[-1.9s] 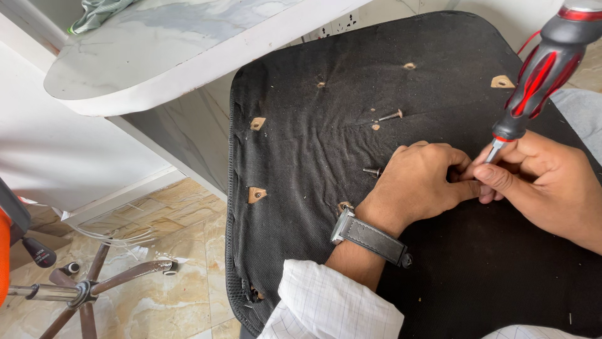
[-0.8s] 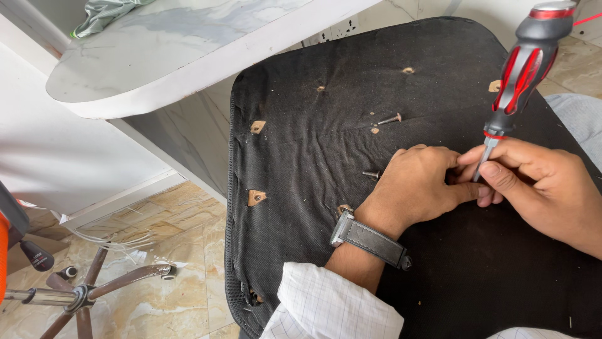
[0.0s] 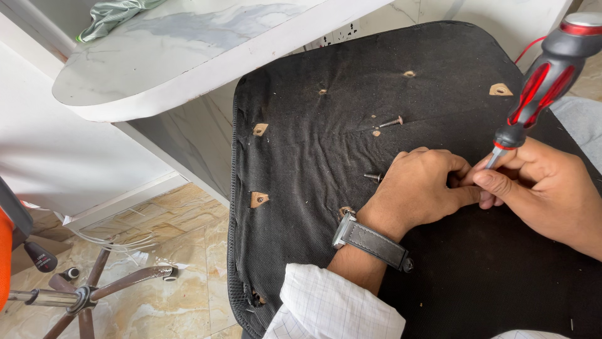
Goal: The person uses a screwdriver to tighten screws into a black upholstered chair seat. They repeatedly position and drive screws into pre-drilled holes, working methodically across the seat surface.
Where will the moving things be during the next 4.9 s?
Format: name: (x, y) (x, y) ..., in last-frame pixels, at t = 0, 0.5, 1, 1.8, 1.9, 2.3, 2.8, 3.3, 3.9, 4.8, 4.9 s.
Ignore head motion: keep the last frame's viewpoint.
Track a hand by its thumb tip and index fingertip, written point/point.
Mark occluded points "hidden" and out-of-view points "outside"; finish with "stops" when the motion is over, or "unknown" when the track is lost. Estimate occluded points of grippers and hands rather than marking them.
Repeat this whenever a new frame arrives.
red and black screwdriver: (529, 109) (525, 107) (514, 106) (522, 111) (511, 106) (515, 108) (505, 106) (514, 106) (523, 114) (510, 110) (514, 112)
right hand: (476, 175)/(472, 169) (479, 177)/(473, 173) (486, 175)/(471, 170) (482, 180)/(473, 173) (485, 174)/(468, 169) (483, 178)/(470, 172) (478, 174)/(462, 168) (481, 174)/(468, 174) (479, 179)/(474, 176) (486, 176)/(465, 171) (489, 176)/(467, 173)

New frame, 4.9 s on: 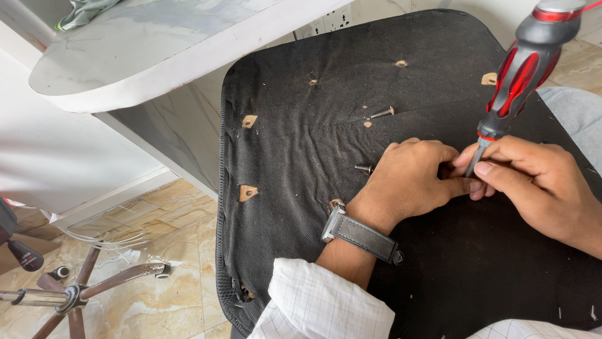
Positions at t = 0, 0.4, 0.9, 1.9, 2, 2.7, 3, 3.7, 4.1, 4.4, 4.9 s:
red and black screwdriver: (506, 102) (504, 101) (512, 111) (500, 105) (511, 113) (507, 114) (502, 106) (509, 111) (521, 107) (505, 101) (497, 103)
right hand: (480, 167)/(459, 164) (478, 166)/(458, 164) (466, 175)/(470, 165) (469, 170)/(464, 166) (467, 177)/(468, 169) (464, 179)/(464, 169) (470, 170)/(463, 165) stops

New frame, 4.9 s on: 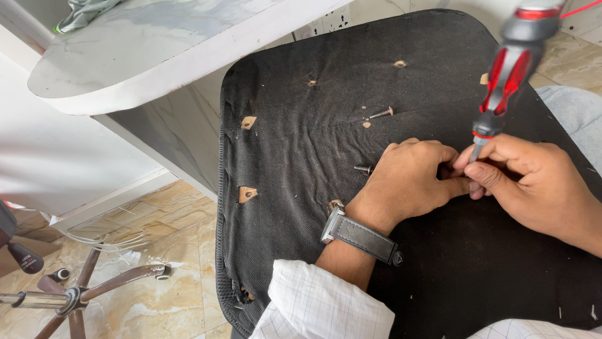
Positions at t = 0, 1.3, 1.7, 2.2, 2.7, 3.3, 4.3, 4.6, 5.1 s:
red and black screwdriver: (497, 102) (531, 125) (524, 132) (506, 99) (461, 56) (448, 30) (453, 24) (538, 25) (482, 65)
long dark screw: (381, 114) (381, 114) (381, 114) (381, 114) (404, 120) (354, 97) (411, 81) (437, 85) hidden
left hand: (472, 187)/(455, 178) (474, 194)/(456, 188) (472, 195)/(458, 190) (486, 192)/(461, 178) (416, 144)/(401, 117) (349, 104)/(348, 105) (406, 91)/(408, 84) (439, 98)/(434, 91) (450, 108)/(428, 104)
right hand: (468, 172)/(462, 165) (471, 171)/(471, 185) (468, 173)/(469, 193) (466, 153)/(464, 169) (454, 95)/(453, 123) (434, 66)/(427, 96) (437, 60)/(430, 86) (498, 28)/(473, 80) (464, 90)/(457, 95)

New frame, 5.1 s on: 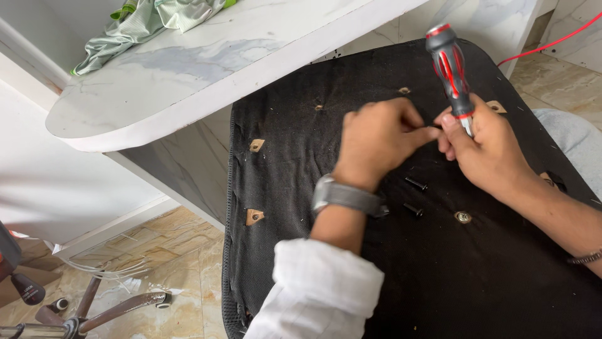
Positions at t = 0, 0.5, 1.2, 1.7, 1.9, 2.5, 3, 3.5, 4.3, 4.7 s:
red and black screwdriver: (458, 96) (455, 146) (484, 191) (502, 170) (500, 171) (533, 143) (491, 147) (534, 100) (559, 111) (539, 114)
black upholstered chair seat: (403, 212) (393, 211) (415, 220) stops
long dark screw: hidden hidden hidden hidden hidden (475, 164) hidden hidden (426, 163) hidden
long dark screw: (416, 184) (416, 184) (416, 184) (416, 184) (416, 184) (416, 184) (416, 184) (416, 184) (531, 210) (535, 211)
left hand: (433, 134)/(412, 131) (263, 173)/(218, 198) (378, 184)/(361, 155) (475, 175)/(480, 168) (470, 178)/(478, 165) (478, 176)/(469, 172) (459, 160)/(454, 161) (476, 155)/(449, 165) (405, 167)/(413, 136) (450, 209)/(463, 166)
right hand: (444, 118)/(439, 122) (466, 168)/(459, 160) (491, 174)/(485, 167) (497, 163)/(489, 155) (506, 160)/(498, 152) (558, 151)/(544, 123) (480, 164)/(474, 148) (503, 125)/(499, 151) (519, 118)/(516, 142) (504, 121)/(499, 148)

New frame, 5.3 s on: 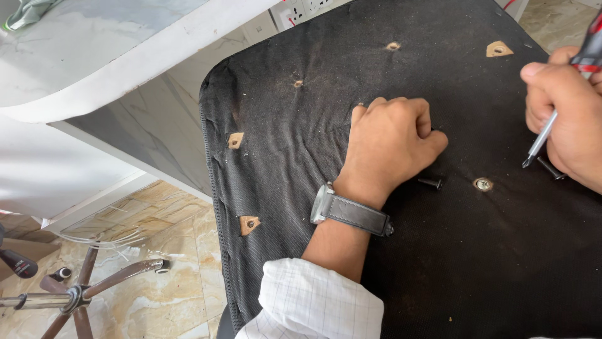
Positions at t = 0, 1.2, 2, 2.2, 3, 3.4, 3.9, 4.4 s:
red and black screwdriver: (589, 55) (513, 74) (556, 48) (559, 52) (562, 58) (550, 56) (567, 47) (564, 58)
long dark screw: hidden (429, 128) (443, 124) stops
left hand: (440, 139)/(423, 139) (430, 150)/(440, 120) (448, 149)/(451, 116) (450, 150)/(454, 116) (456, 141)/(460, 122) (458, 135)/(459, 123) (456, 143)/(459, 124) (452, 139)/(456, 125)
right hand: (532, 69)/(561, 103) (499, 99)/(497, 115) (521, 73)/(515, 73) (509, 81)/(511, 82) (506, 80)/(507, 90) (513, 100)/(528, 100) (521, 64)/(522, 103) (501, 84)/(498, 93)

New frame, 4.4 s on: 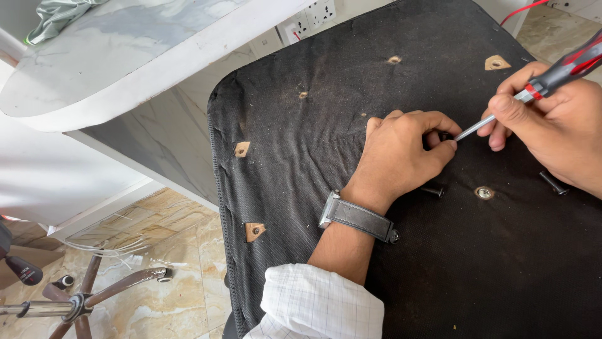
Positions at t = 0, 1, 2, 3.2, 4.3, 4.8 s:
red and black screwdriver: (557, 75) (569, 105) (571, 110) (569, 105) (571, 104) (574, 101)
left hand: (451, 152)/(455, 138) (447, 162)/(452, 130) (445, 157)/(448, 126) (446, 152)/(455, 124) stops
right hand: (497, 99)/(495, 108) (490, 119)/(504, 130) (491, 120)/(496, 128) (494, 116)/(498, 126) (493, 116)/(504, 131) (499, 111)/(518, 126)

